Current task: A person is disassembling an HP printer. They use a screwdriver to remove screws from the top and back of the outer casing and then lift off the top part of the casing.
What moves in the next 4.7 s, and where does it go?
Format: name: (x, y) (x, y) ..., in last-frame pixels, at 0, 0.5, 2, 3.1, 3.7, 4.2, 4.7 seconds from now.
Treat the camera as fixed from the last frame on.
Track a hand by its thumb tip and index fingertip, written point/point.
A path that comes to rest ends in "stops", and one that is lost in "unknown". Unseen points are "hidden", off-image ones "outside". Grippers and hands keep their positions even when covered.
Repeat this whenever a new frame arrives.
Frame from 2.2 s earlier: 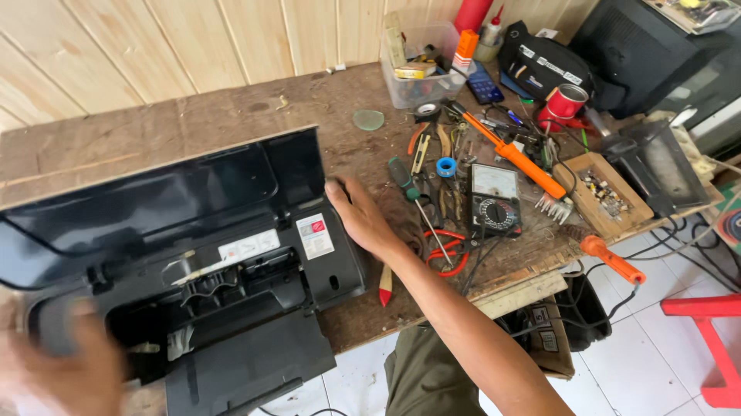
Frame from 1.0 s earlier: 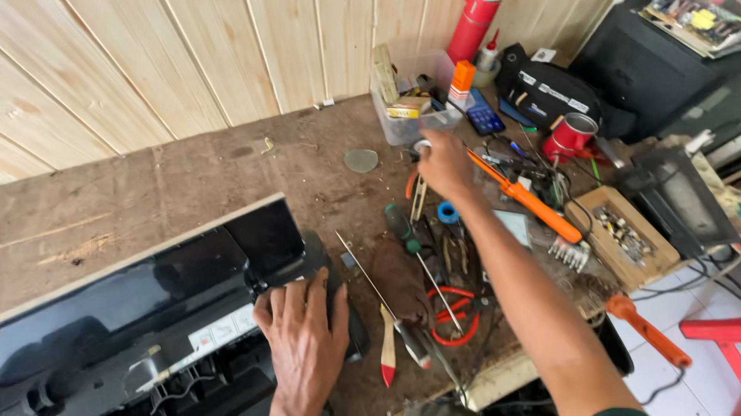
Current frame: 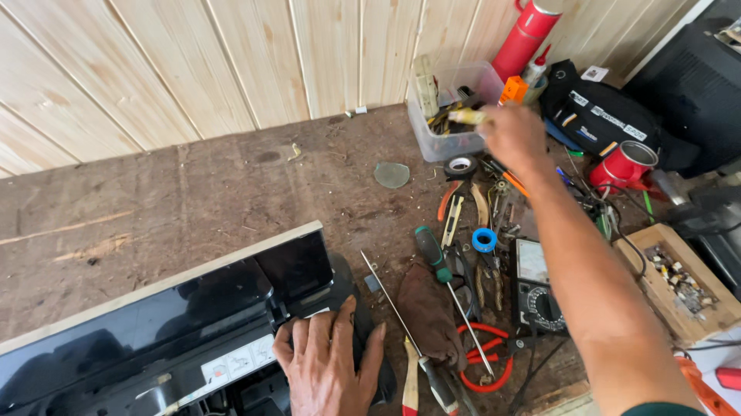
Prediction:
clear plastic tub of tools: (455, 112) (455, 113) (454, 143) (450, 144) (451, 147) stops
small yellow box: (467, 117) (536, 188) stops
beige plastic box device: (425, 87) (425, 87) (425, 87) (425, 87) (425, 87) (475, 134) (515, 127)
left hand: (384, 334)/(353, 308) (385, 330)/(353, 306) (389, 331)/(359, 305) (495, 263)/(471, 234) (440, 219)/(423, 193) (438, 212)/(427, 192) (430, 215)/(421, 196)
right hand: (485, 133)/(474, 119) (445, 128)/(437, 130) (456, 219)/(449, 218) (444, 225)/(445, 209) (460, 205)/(460, 191) (490, 157)/(505, 160) (532, 141)/(535, 155)

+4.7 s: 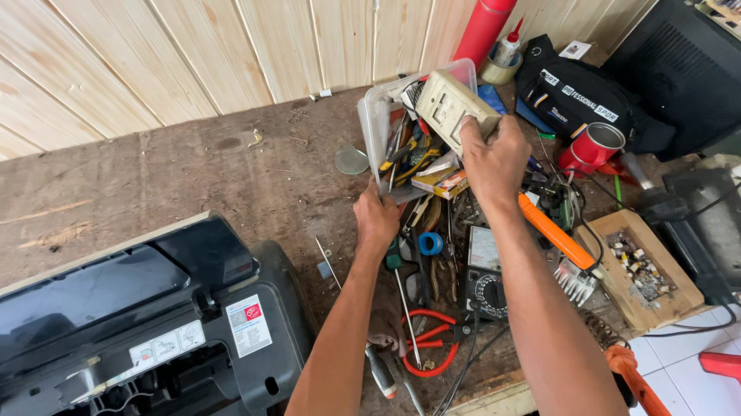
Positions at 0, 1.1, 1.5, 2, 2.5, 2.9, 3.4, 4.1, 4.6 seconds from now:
clear plastic tub of tools: (419, 133) (424, 130) (425, 129) (427, 127) (432, 130) (429, 128) (433, 128) (406, 121) (418, 123)
beige plastic box device: (456, 111) (433, 140) stops
small green and amber screwdriver: hidden hidden hidden hidden hidden hidden (389, 88) (447, 88) (526, 87)
left hand: (384, 202)/(378, 182) (387, 198)/(380, 180) (388, 199)/(379, 179) (388, 202)/(379, 184) (389, 202)/(381, 184) (388, 200)/(378, 183) (388, 187)/(386, 179) (375, 156)/(372, 162) (430, 249)/(419, 216)
right hand: (474, 126)/(480, 140) (400, 172)/(396, 161) (380, 173)/(391, 167) (390, 176)/(399, 169) (390, 165)/(398, 153) (389, 156)/(400, 153) (382, 100)/(383, 100) (506, 22)/(507, 17) (541, 96)/(514, 87)

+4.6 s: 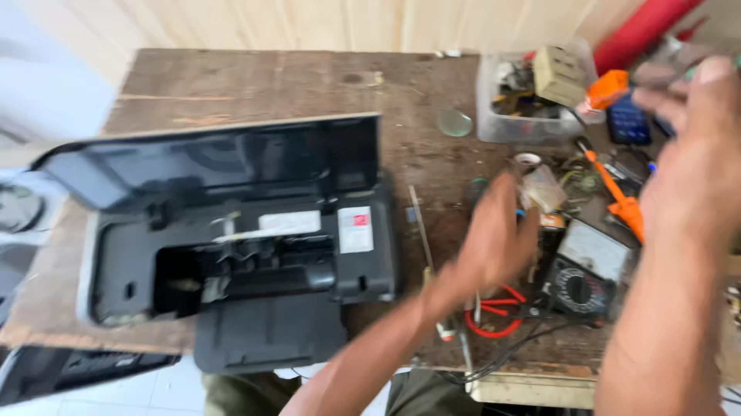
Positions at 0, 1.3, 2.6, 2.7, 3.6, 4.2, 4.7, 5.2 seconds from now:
small green and amber screwdriver: (692, 72) (347, 297) (344, 299) (347, 295) (353, 290) (336, 293) (319, 296) (359, 275)
left hand: (526, 213)/(522, 183) (349, 306)/(351, 311) (354, 312)/(346, 316) (354, 311)/(350, 313) (351, 304)/(353, 306) (332, 309)/(340, 311) (345, 310)/(337, 318) (355, 307)/(346, 311)
right hand: (710, 79)/(675, 72) (339, 305)/(342, 287) (331, 304)/(325, 287) (330, 308)/(324, 287) (331, 304)/(333, 282) (333, 266)/(345, 310) (319, 290)/(320, 293) (349, 283)/(353, 269)

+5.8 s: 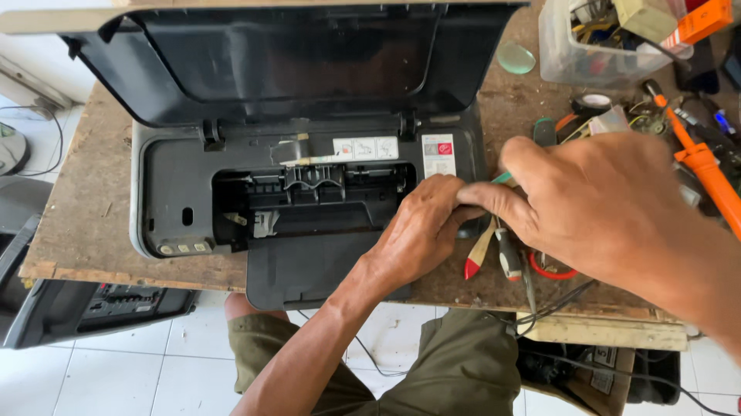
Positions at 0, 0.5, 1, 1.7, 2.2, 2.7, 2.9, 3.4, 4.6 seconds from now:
small green and amber screwdriver: (498, 181) (490, 203) (468, 203) (501, 186) (486, 213) (487, 188) (505, 180) (689, 185) (531, 283)
left hand: (468, 213)/(456, 223) (469, 218)/(460, 224) (473, 218)/(452, 221) (458, 232)/(457, 220) (457, 228)/(458, 228) (456, 223)/(448, 229) (459, 220)/(459, 222) (420, 253)/(408, 222) (434, 240)/(416, 209)
right hand: (467, 207)/(535, 190) (486, 222)/(531, 211) (507, 198)/(505, 212) (481, 212)/(494, 198) (472, 236)/(488, 223) (473, 212)/(483, 199) (482, 205)/(497, 191) (619, 187)/(669, 148) (502, 285)/(506, 280)

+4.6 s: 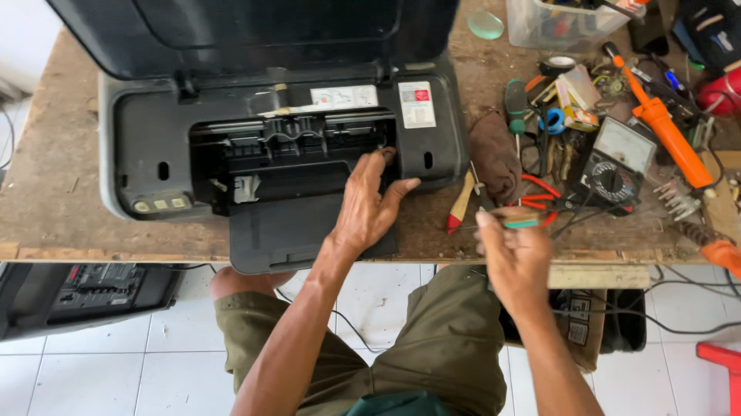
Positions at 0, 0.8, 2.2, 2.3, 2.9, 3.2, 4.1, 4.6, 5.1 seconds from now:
black HP printer: (286, 136) (287, 136) (288, 141) (288, 141) (288, 141) (288, 141) (296, 145) (288, 155) (284, 103)
small green and amber screwdriver: (512, 220) (550, 252) (551, 240) (518, 237) (415, 297) (391, 286) (471, 196) (504, 191) (488, 83)
left hand: (418, 189)/(399, 160) (437, 189)/(420, 155) (380, 209)/(365, 166) (299, 242)/(288, 212) (273, 292)/(241, 269) (275, 266)/(233, 231) (217, 240)/(129, 216) (160, 194)/(93, 212) (130, 82)/(83, 117)
right hand: (485, 224)/(489, 221) (501, 211)/(493, 198) (518, 199)/(515, 176) (494, 202)/(498, 181) (395, 265)/(406, 248) (399, 244)/(405, 220) (444, 180)/(453, 169) (479, 154)/(490, 176) (463, 53)/(484, 101)

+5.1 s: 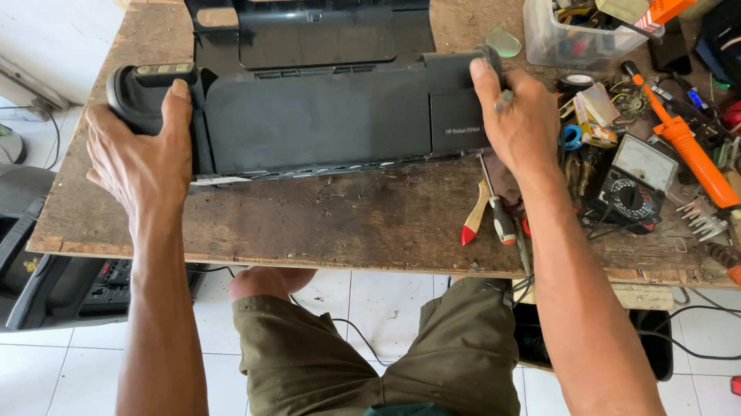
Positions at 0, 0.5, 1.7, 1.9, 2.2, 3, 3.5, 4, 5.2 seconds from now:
black HP printer: (310, 116) (309, 100) (300, 103) (302, 102) stops
small green and amber screwdriver: (504, 101) (510, 166) (449, 196) stops
long screwdriver with black and white handle: (490, 188) (490, 188) (472, 241) (471, 233) (465, 220) (463, 221) (462, 217) (472, 216) (543, 168)
left hand: (177, 94)/(133, 125) (182, 66)/(131, 97) (464, 55)/(442, 30) (465, 59)/(440, 33) (464, 60)/(438, 39) (464, 58)/(437, 43) stops
right hand: (480, 72)/(500, 118) (502, 138)/(502, 136) (487, 311)/(482, 296) (485, 292)/(476, 278) (473, 265)/(474, 231) (477, 257)/(457, 242) (457, 262)/(468, 231) (472, 260)/(477, 227) (509, 205)/(535, 203)

